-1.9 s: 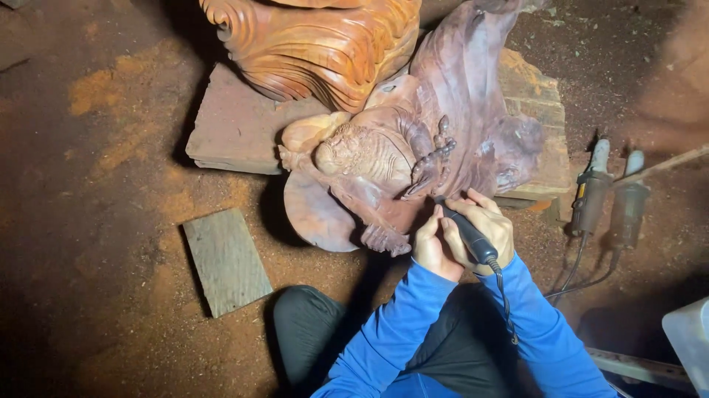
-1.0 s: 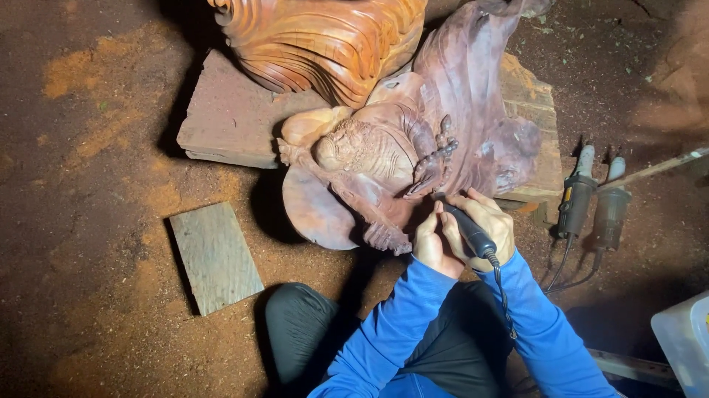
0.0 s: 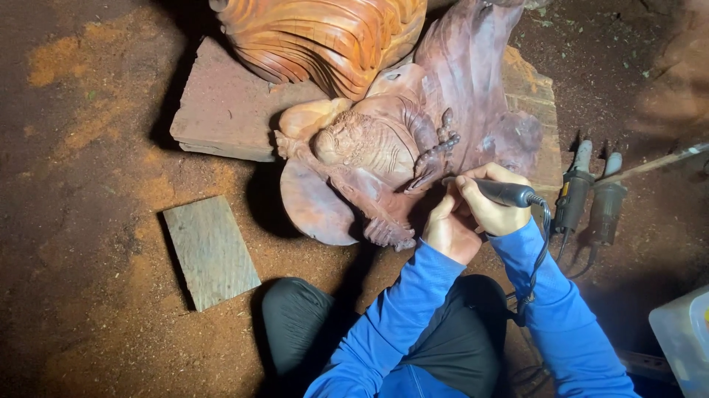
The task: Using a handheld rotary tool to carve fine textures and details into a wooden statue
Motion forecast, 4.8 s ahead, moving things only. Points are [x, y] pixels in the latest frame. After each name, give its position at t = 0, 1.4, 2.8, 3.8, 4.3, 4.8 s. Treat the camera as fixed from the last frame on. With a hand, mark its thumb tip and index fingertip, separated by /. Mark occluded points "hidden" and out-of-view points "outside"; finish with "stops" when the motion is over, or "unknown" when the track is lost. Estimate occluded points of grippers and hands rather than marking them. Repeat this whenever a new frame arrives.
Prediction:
black handheld rotary carving tool: [494, 191] [486, 193] [484, 232] [468, 232] [470, 230] [475, 221]
left hand: [447, 186]/[458, 185] [441, 183]/[452, 183] [446, 198]/[455, 195] [430, 196]/[444, 201] [437, 191]/[449, 194] [452, 187]/[464, 191]
right hand: [466, 177]/[464, 183] [460, 183]/[457, 180] [458, 213]/[458, 198] [446, 213]/[449, 199] [447, 213]/[449, 197] [457, 212]/[458, 193]

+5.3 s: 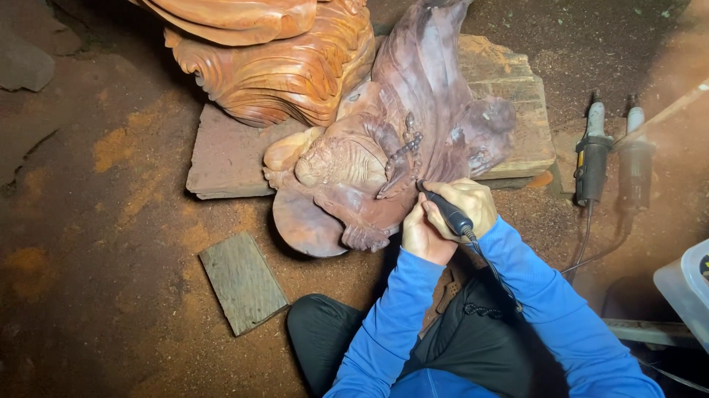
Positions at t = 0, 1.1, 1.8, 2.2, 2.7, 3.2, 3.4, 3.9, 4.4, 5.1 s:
black handheld rotary carving tool: [446, 210] [456, 205] [460, 201] [454, 216] [450, 217] [447, 218] stops
right hand: [428, 205]/[425, 187] [435, 201]/[427, 186] [441, 195]/[431, 184] [431, 209]/[427, 192] [428, 208]/[424, 191] stops

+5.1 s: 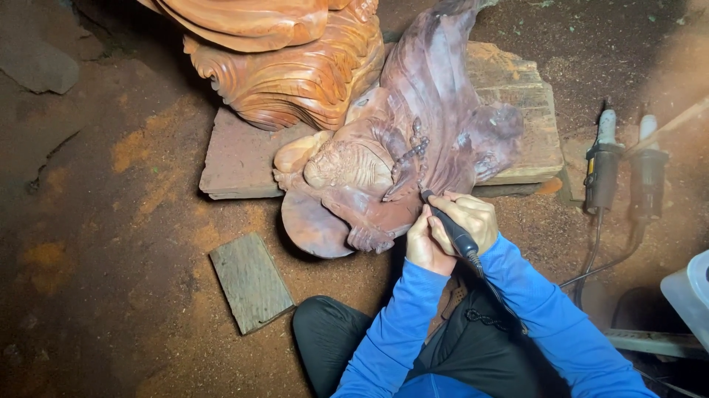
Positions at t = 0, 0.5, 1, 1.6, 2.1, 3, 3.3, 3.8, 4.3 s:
black handheld rotary carving tool: [452, 228] [449, 228] [450, 227] [447, 225] [507, 214] [551, 119] [548, 105] [549, 142] [530, 153]
purplish-brown wooden statue of a robed figure: [407, 150] [407, 150] [407, 150] [407, 150] [407, 150] [410, 157] [407, 158] [400, 160] [399, 163]
left hand: [425, 188]/[434, 200] [423, 193]/[434, 202] [423, 191]/[434, 197] [421, 191]/[432, 195] [420, 241]/[429, 273] [316, 248]/[291, 243] [312, 253]/[291, 250] [277, 233]/[246, 227] [288, 236]/[285, 228]
right hand: [432, 217]/[430, 200] [429, 216]/[427, 200] [431, 215]/[429, 198] [428, 214]/[426, 196] [487, 210]/[502, 178] [546, 109]/[553, 92] [544, 92]/[543, 78] [547, 131]/[551, 114] [524, 144]/[531, 125]

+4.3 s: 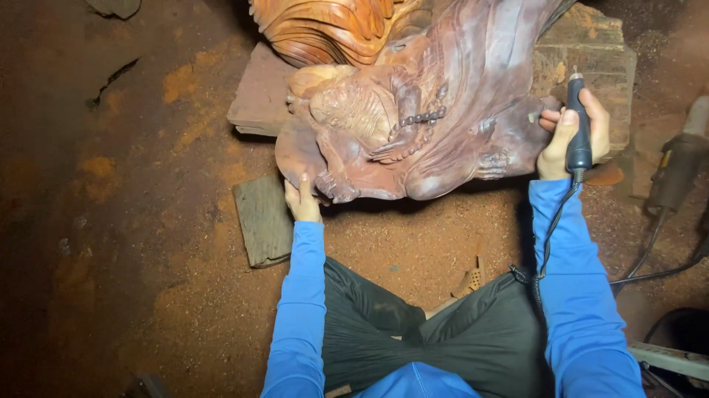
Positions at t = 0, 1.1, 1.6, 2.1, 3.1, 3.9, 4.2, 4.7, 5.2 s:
black handheld rotary carving tool: [577, 124] [453, 207] [433, 203] [433, 198] [431, 196] [442, 194] [442, 195] [457, 194] [454, 191]
left hand: [303, 177]/[303, 170] [430, 188]/[449, 173] [416, 173]/[438, 174] [422, 176]/[445, 175] [420, 177]/[443, 175] [428, 177]/[445, 176] [426, 179]/[442, 182] [435, 177]/[449, 179] [430, 179]/[444, 175]
right hand: [571, 111]/[586, 90] [427, 193]/[430, 172] [410, 211]/[415, 173] [421, 199]/[420, 179] [419, 198]/[418, 179] [430, 193]/[430, 176] [430, 194]/[431, 176] [442, 188]/[444, 174] [439, 183]/[440, 169]

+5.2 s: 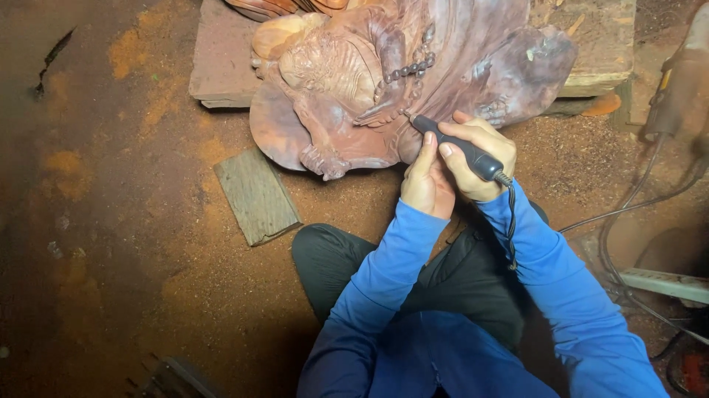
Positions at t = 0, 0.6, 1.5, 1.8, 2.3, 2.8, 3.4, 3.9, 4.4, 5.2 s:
black handheld rotary carving tool: [459, 148] [459, 148] [456, 143] [456, 144] [459, 144] [462, 145] [462, 146] [536, 126] [522, 143] [488, 108]
left hand: [429, 136]/[444, 129] [427, 136]/[442, 129] [427, 131]/[444, 126] [424, 130]/[442, 126] [429, 131]/[441, 126] [430, 131]/[445, 126] [430, 132]/[444, 127] [465, 324]/[481, 331] [410, 292]/[467, 300] [434, 112]/[458, 108]
right hand: [440, 142]/[439, 125] [437, 143]/[437, 126] [435, 138]/[434, 124] [435, 138]/[433, 126] [441, 136]/[439, 125] [443, 137]/[441, 125] [442, 140]/[441, 127] [539, 139]/[555, 81] [507, 144]/[532, 92] [454, 103]/[446, 99]

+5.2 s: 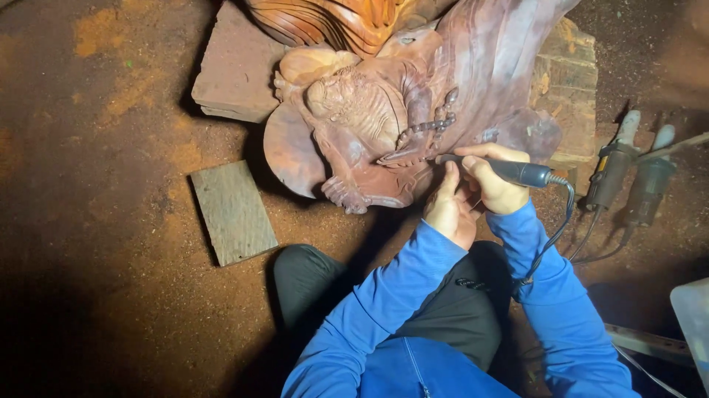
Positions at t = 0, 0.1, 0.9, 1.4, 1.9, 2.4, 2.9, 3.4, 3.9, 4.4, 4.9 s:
black handheld rotary carving tool: [500, 169] [497, 167] [493, 173] [492, 178] [496, 188] [484, 182] stops
left hand: [449, 161]/[465, 161] [448, 161]/[461, 160] [444, 162]/[452, 160] [441, 167]/[449, 162] [451, 167]/[461, 165] [443, 168]/[453, 164] [439, 172]/[447, 165] [440, 170]/[447, 167] stops
right hand: [470, 158]/[461, 152] [467, 157]/[458, 150] [462, 161]/[457, 153] [461, 165]/[455, 157] [465, 170]/[458, 159] [458, 169]/[448, 165] stops

